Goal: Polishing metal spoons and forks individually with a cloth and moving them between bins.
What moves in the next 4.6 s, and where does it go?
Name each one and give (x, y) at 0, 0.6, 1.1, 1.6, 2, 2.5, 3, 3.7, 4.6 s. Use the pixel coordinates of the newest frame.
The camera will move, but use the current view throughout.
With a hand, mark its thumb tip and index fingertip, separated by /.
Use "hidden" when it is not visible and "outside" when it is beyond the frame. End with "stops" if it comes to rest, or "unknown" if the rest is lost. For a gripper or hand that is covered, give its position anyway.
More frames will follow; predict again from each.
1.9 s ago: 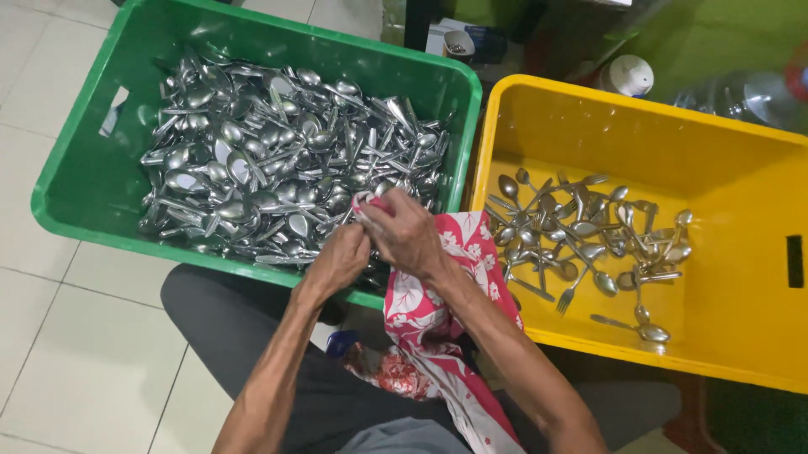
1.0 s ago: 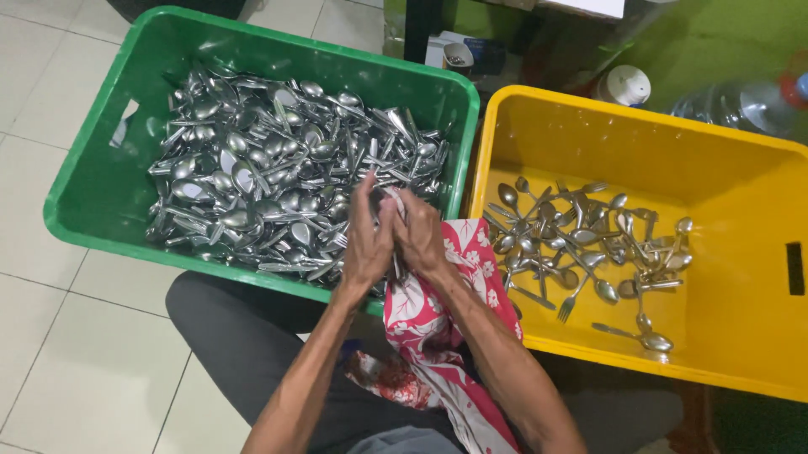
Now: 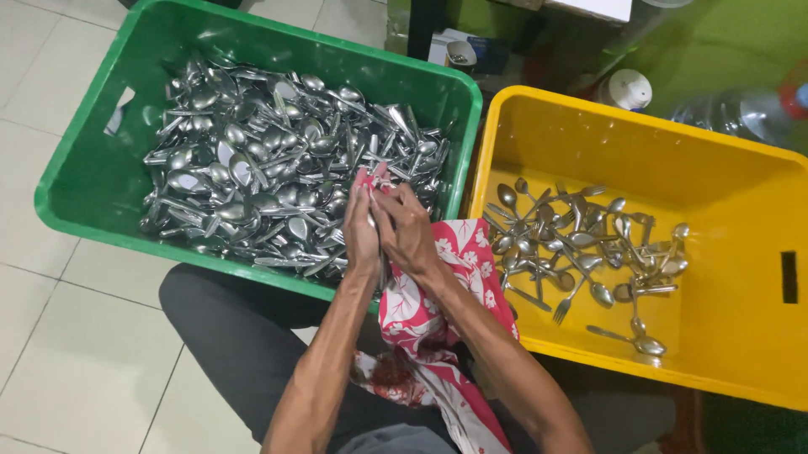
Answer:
metal spoon: (375, 221) (345, 202) (339, 197) (378, 222) (372, 234) (350, 216) (361, 211) (378, 203) hidden
left hand: (369, 185)/(368, 163) (272, 167)/(296, 153) (306, 162)/(328, 160) (378, 193)/(398, 186) (332, 170)/(362, 177) (308, 156)/(341, 170) (368, 183)/(398, 196) (352, 164)/(378, 177) (428, 173)/(429, 169)
right hand: (374, 205)/(366, 201) (360, 236)/(358, 218) (361, 237)/(356, 227) (381, 207)/(374, 198) (370, 246)/(365, 215) (386, 237)/(380, 243) (383, 204)/(382, 208) (387, 220)/(374, 229) (370, 268)/(364, 267)

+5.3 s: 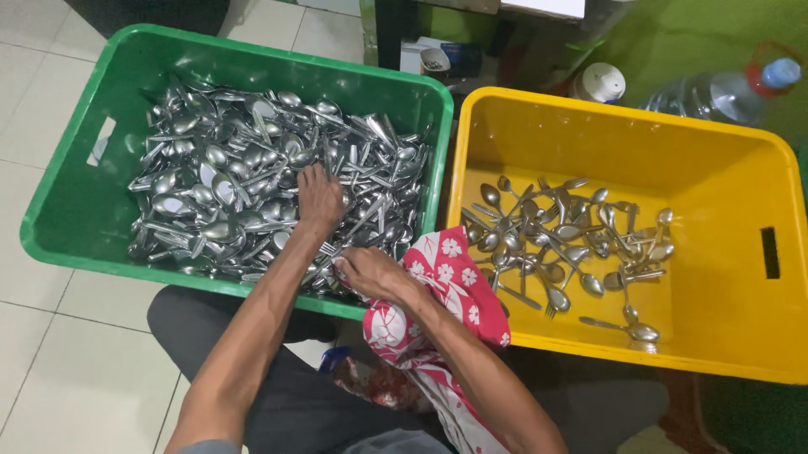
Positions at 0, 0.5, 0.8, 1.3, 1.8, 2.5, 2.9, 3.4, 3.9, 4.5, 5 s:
pink and white floral cloth: (436, 322) (434, 322) (433, 321) (413, 314) (415, 321) (420, 325) (423, 317) (423, 325) (409, 312) (421, 315) (430, 314)
metal spoon: hidden hidden hidden (323, 189) (346, 188) (346, 200) (400, 153) (350, 172) (351, 198) (351, 233) (356, 230)
left hand: (336, 192)/(331, 185) (318, 133)/(321, 133) (314, 165)/(307, 165) (304, 153)/(299, 160) (347, 177)/(345, 183) (337, 171)/(337, 178) (396, 266)/(399, 262) (365, 190)/(391, 197) (343, 221)/(363, 225) (343, 241)/(357, 259) (350, 239)/(361, 259)
right hand: (341, 269)/(349, 280) (340, 269)/(346, 277) (339, 260)/(333, 257) (401, 205)/(392, 203) (348, 213)/(353, 212) (377, 240)/(386, 260) (409, 198)/(399, 219) (373, 218)/(370, 241) (394, 184)/(400, 179) (353, 221)/(361, 223) (359, 223)/(361, 219)

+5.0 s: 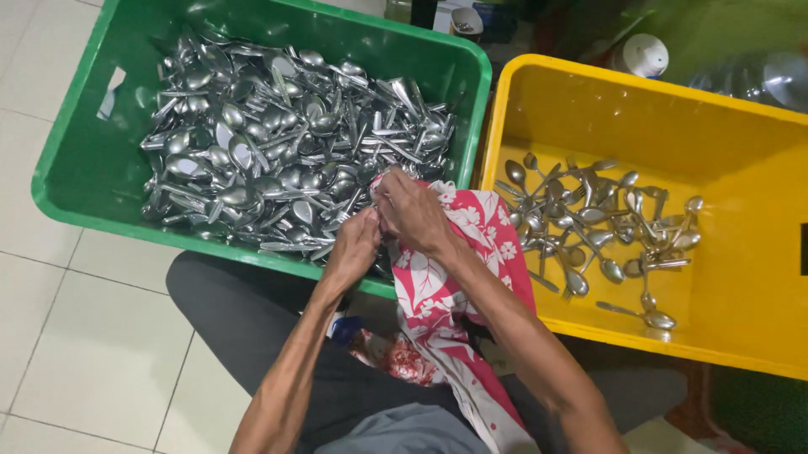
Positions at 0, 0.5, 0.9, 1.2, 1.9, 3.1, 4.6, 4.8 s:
pink and white floral cloth: (451, 296) (444, 293) (445, 294) (443, 294) (447, 302) (430, 306) (456, 307) (459, 306)
metal spoon: (377, 206) (373, 195) (381, 198) (377, 204) (379, 197) (402, 162) (371, 191) (374, 186)
left hand: (370, 215)/(381, 236) (366, 216)/(378, 217) (371, 217)/(383, 228) (376, 224)/(384, 229) (374, 220)/(384, 216) (405, 211)/(405, 208) (390, 163)/(389, 152) (355, 157)/(379, 160)
right hand: (381, 198)/(384, 194) (398, 170)/(398, 159) (395, 168)/(386, 161) (384, 175)/(383, 176) (387, 181)/(405, 184) (434, 188)/(427, 157) (379, 213)/(386, 227) (374, 211)/(370, 202)

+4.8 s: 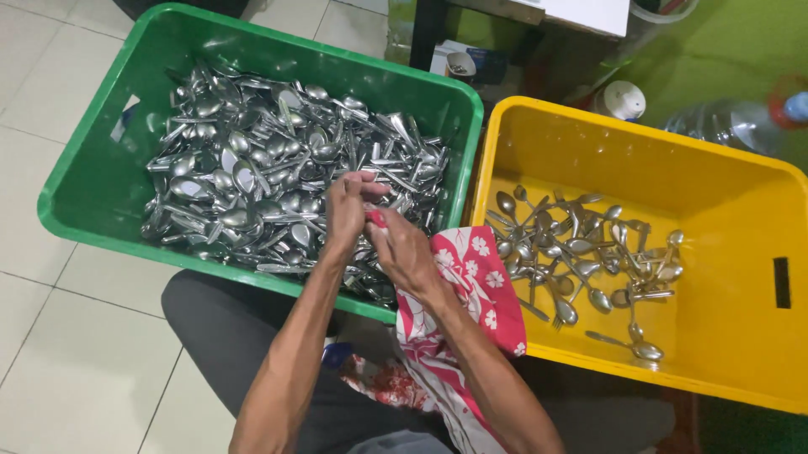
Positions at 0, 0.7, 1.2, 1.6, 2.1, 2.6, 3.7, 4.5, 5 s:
pink and white floral cloth: (451, 322) (449, 320) (439, 324) (451, 325) (461, 339) (458, 305) (445, 314) stops
metal spoon: (371, 204) (350, 181) (378, 226) (344, 216) (514, 209) hidden hidden hidden hidden
metal spoon: hidden hidden hidden hidden hidden hidden (357, 188) (365, 224) (366, 227)
left hand: (354, 177)/(377, 180) (350, 190)/(343, 187) (367, 229)/(383, 228) (340, 235)/(348, 225) (518, 223)/(518, 200) (413, 167)/(411, 171) (337, 216)/(348, 229) (352, 225)/(358, 241) (353, 229)/(357, 242)
right hand: (370, 228)/(367, 220) (367, 249)/(376, 248) (393, 208)/(395, 206) (396, 219)/(395, 215) (385, 260)/(383, 251) (378, 257)/(381, 262) (400, 218)/(392, 207) (396, 197)/(396, 190) (388, 210)/(390, 201)

